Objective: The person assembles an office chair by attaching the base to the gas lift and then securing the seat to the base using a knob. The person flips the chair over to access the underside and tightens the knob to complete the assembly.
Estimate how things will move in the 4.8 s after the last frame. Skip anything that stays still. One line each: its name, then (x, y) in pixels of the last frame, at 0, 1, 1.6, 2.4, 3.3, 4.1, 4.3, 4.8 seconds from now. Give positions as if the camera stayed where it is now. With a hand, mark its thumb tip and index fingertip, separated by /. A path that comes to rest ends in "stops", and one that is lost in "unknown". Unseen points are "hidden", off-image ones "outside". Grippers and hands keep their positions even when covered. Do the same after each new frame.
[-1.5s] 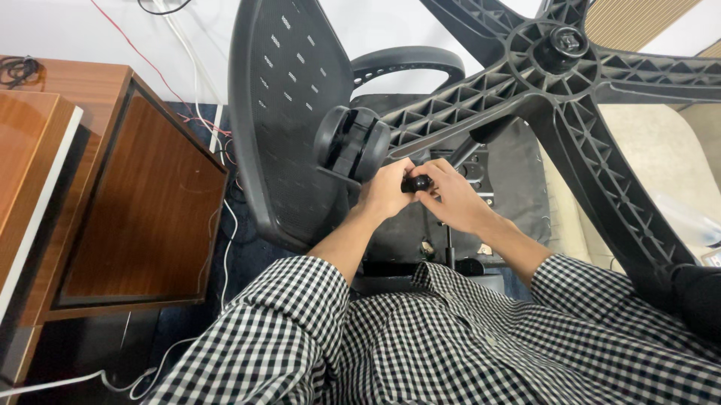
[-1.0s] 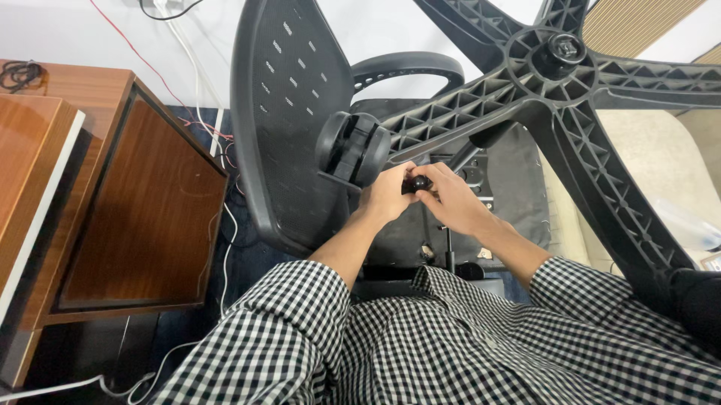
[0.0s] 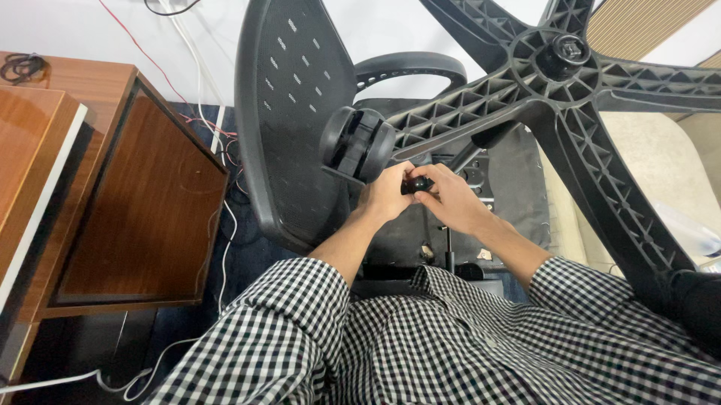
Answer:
left hand: (420, 198)/(414, 178) (421, 198)/(413, 177) (419, 195)/(413, 177) (415, 195)/(408, 173) (420, 197)/(412, 176) (419, 200)/(413, 177) (417, 193)/(412, 164) (417, 191)/(414, 163)

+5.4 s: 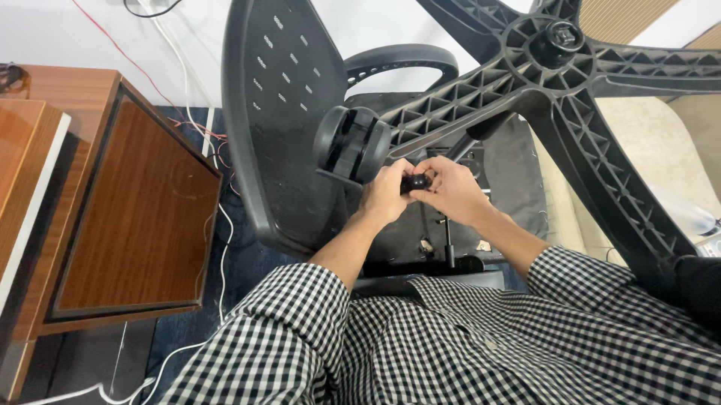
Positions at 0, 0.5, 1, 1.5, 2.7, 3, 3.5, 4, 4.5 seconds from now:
left hand: (416, 196)/(410, 173) (420, 195)/(413, 174) (417, 194)/(411, 172) (408, 197)/(410, 175) (410, 185)/(413, 146) (418, 202)/(409, 169) (418, 201)/(411, 168) (418, 203)/(412, 176) (411, 197)/(416, 157)

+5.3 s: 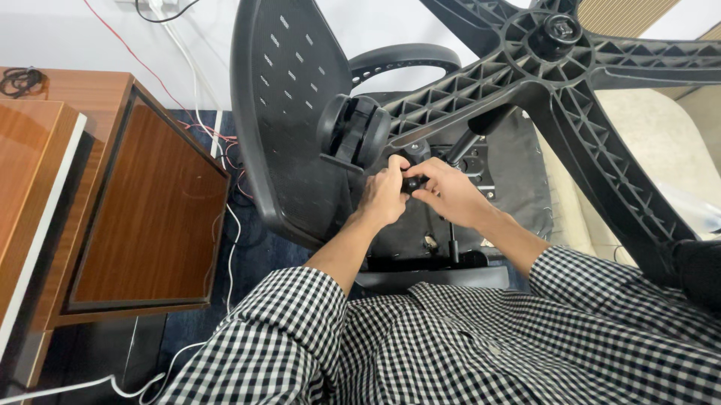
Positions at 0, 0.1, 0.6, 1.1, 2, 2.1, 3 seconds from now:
black knob: (413, 183) (412, 183) (415, 186) (415, 188) (418, 178) (418, 178) (426, 176)
right hand: (414, 196)/(408, 176) (413, 197)/(414, 175) (415, 201)/(418, 178) (417, 202)/(409, 182) (420, 178)/(412, 161) (422, 178)/(412, 162) (420, 185)/(428, 173)

